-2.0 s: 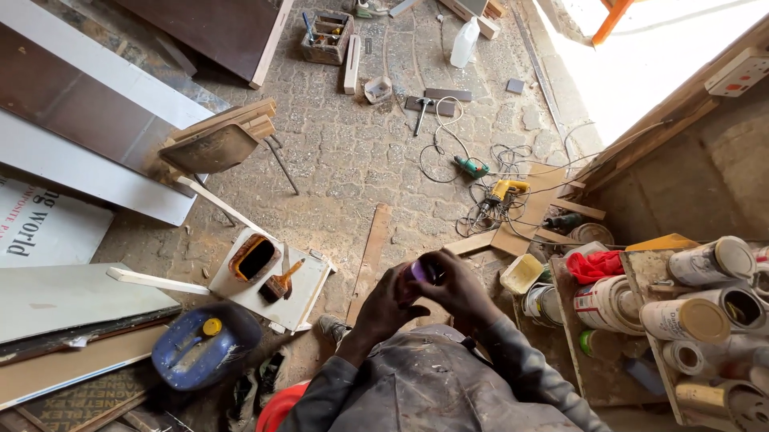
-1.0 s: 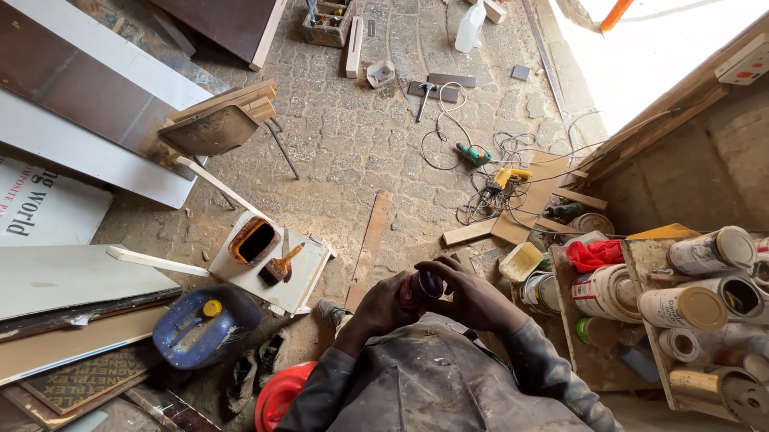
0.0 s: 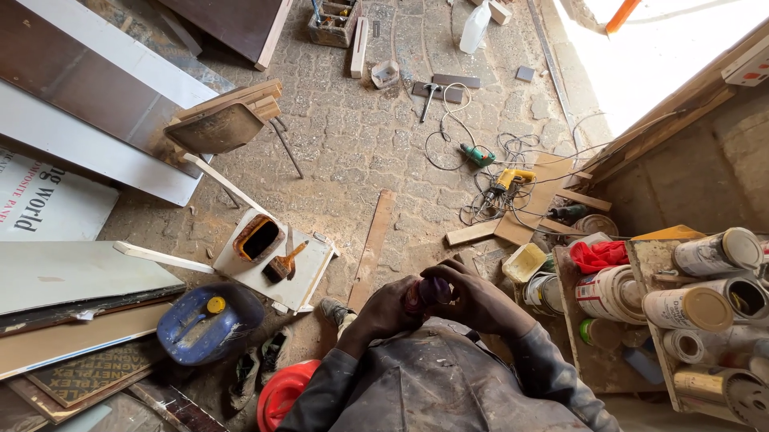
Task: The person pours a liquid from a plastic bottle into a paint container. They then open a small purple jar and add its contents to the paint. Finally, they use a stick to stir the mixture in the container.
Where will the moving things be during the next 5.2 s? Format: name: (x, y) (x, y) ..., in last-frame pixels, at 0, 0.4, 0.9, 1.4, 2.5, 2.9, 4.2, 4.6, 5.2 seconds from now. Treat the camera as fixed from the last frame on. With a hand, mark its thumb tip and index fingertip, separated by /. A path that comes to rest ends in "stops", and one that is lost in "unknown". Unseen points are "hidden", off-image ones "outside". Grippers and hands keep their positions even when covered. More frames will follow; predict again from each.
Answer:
small purple jar: (418, 298) (413, 290) (414, 264) (433, 253) (449, 255) (448, 254) (435, 258) (433, 244) (444, 244)
purple jar lid: (436, 290) (443, 282) (457, 268) (466, 271) (478, 276) (479, 274) (470, 279) (467, 274) (481, 270)
left hand: (427, 320)/(423, 292) (418, 307)/(413, 285) (410, 279)/(414, 240) (419, 240)/(451, 231) (440, 237)/(471, 236) (446, 240)/(472, 236) (428, 246)/(459, 232) (432, 234)/(458, 220) (437, 234)/(466, 225)
right hand: (427, 312)/(422, 275) (440, 304)/(438, 267) (447, 293)/(469, 255) (451, 292)/(473, 257) (462, 294)/(484, 260) (462, 294)/(484, 259) (449, 294)/(473, 258) (448, 292)/(473, 255) (460, 288)/(483, 256)

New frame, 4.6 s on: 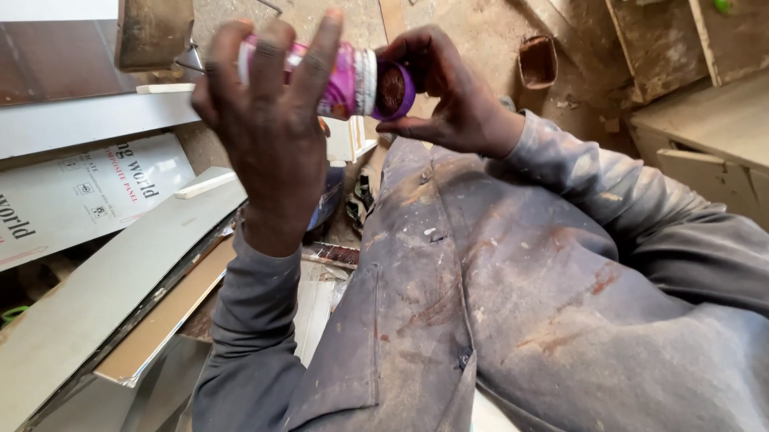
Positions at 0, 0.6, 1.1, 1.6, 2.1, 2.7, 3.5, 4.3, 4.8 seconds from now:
small purple jar: (320, 77) (337, 64) (331, 70) (328, 94) (326, 102) (335, 85) (323, 91) (286, 119) (298, 97)
purple jar lid: (394, 90) (408, 74) (406, 77) (399, 90) (401, 91) (411, 91) (417, 84) (371, 105) (381, 90)
left hand: (319, 55)/(322, 11) (323, 51)/(345, 9) (311, 85)/(319, 12) (336, 125)/(300, 57) (336, 133)/(314, 61) (310, 84)/(300, 55) (277, 69)/(292, 63) (241, 100)/(257, 97) (260, 72)/(265, 75)
right hand: (381, 133)/(389, 54) (387, 122)/(399, 49) (392, 127)/(403, 50) (393, 138)/(402, 62) (395, 139)/(392, 56) (402, 136)/(397, 56) (418, 132)/(423, 50) (373, 149)/(359, 75) (379, 137)/(370, 60)

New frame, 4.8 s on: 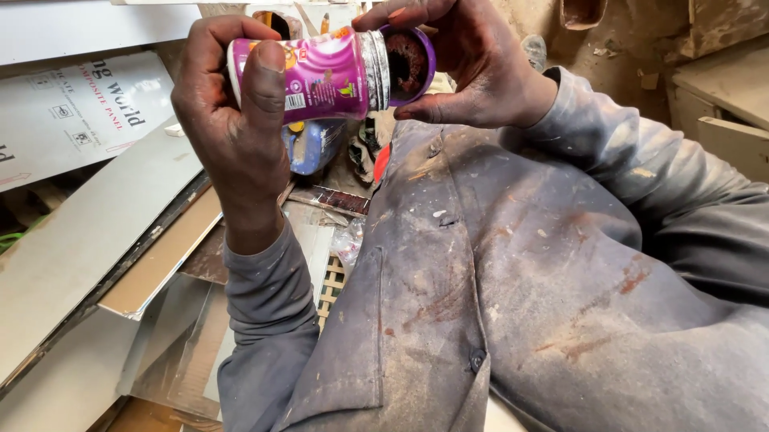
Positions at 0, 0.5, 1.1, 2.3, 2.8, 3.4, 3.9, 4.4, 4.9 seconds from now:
small purple jar: (310, 77) (298, 79) (274, 139) (244, 161) (238, 157) (246, 146) (259, 118) (295, 89) (295, 56)
purple jar lid: (410, 65) (401, 67) (294, 109) hidden (259, 44) (220, 65) (187, 92) (245, 102) (245, 75)
left hand: (263, 50)/(267, 42) (243, 56)/(256, 46) (236, 151)/(266, 123) (236, 168)/(249, 153) (231, 165)/(242, 150) (237, 151)/(243, 133) (244, 127)/(256, 112) (275, 96)/(292, 82) (277, 66)/(292, 57)
right hand: (402, 120)/(399, 26) (399, 124)/(396, 33) (309, 147)/(281, 78) unknown

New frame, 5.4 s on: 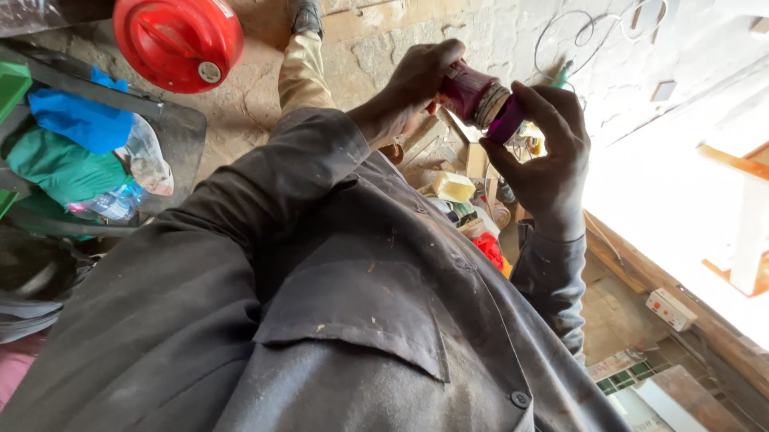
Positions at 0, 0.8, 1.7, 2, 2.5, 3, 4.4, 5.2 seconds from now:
small purple jar: (472, 94) (486, 109) (472, 142) (463, 137) (471, 151) (498, 171) (525, 278) (517, 255)
purple jar lid: (509, 118) (521, 139) (503, 183) (559, 222) (579, 227) (545, 216) (556, 294) (548, 265)
left hand: (458, 50)/(457, 75) (472, 66)/(470, 89) (456, 94)/(457, 119) (448, 95)/(448, 118) (454, 107)/(454, 137) (496, 133)/(488, 154) (515, 310)/(527, 270) (507, 281)/(515, 252)
right hand: (488, 128)/(519, 83) (498, 144)/(541, 112) (478, 186)/(520, 168) (516, 226)/(568, 204) (542, 242)/(604, 211) (510, 228)/(569, 195) (566, 299)/(554, 286) (560, 297)/(558, 264)

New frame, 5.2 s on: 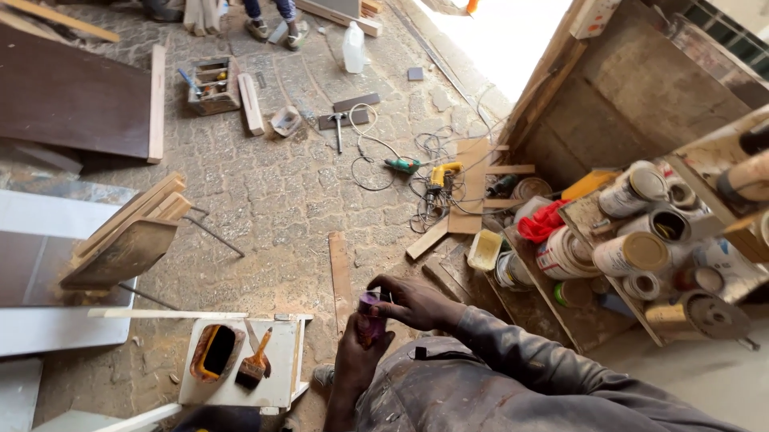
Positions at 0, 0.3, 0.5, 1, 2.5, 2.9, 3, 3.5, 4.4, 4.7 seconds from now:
small purple jar: (369, 323) (370, 308) (391, 299) (652, 173) hidden hidden hidden hidden hidden hidden
purple jar lid: (370, 301) (366, 291) (387, 287) (666, 158) hidden hidden hidden hidden hidden hidden
orange-stained paint container: (215, 354) (215, 354) (215, 354) (215, 354) (215, 354) hidden hidden hidden (227, 340) (225, 350)
left hand: (392, 333)/(376, 317) (383, 320)/(369, 298) (399, 325)/(385, 293) (403, 320)/(402, 300) (353, 338)/(345, 327) (340, 343)/(332, 334) (332, 348)/(325, 341) (261, 371)/(262, 370) (208, 371)/(209, 370) (209, 375)/(211, 368)
right hand: (373, 308)/(372, 290) (388, 319)/(380, 286) (398, 313)/(396, 293) (619, 188)/(650, 169) unknown

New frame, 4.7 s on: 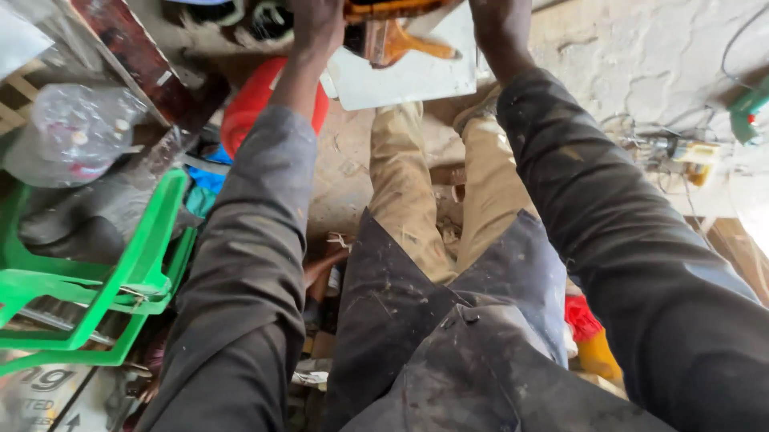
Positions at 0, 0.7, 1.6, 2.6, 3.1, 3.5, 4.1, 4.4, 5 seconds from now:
orange-stained paint container: (394, 6) (360, 129) outside outside outside outside outside outside outside
flat wooden stirring stick: hidden (512, 47) outside outside outside outside outside outside outside
left hand: outside (314, 123)/(305, 77) (651, 362)/(669, 303) (644, 424)/(672, 391) outside/(733, 403) (720, 404)/(749, 382) (730, 423)/outside (720, 415)/outside (722, 426)/outside
right hand: (473, 0)/outside (560, 85)/(572, 75) outside outside outside outside outside outside outside

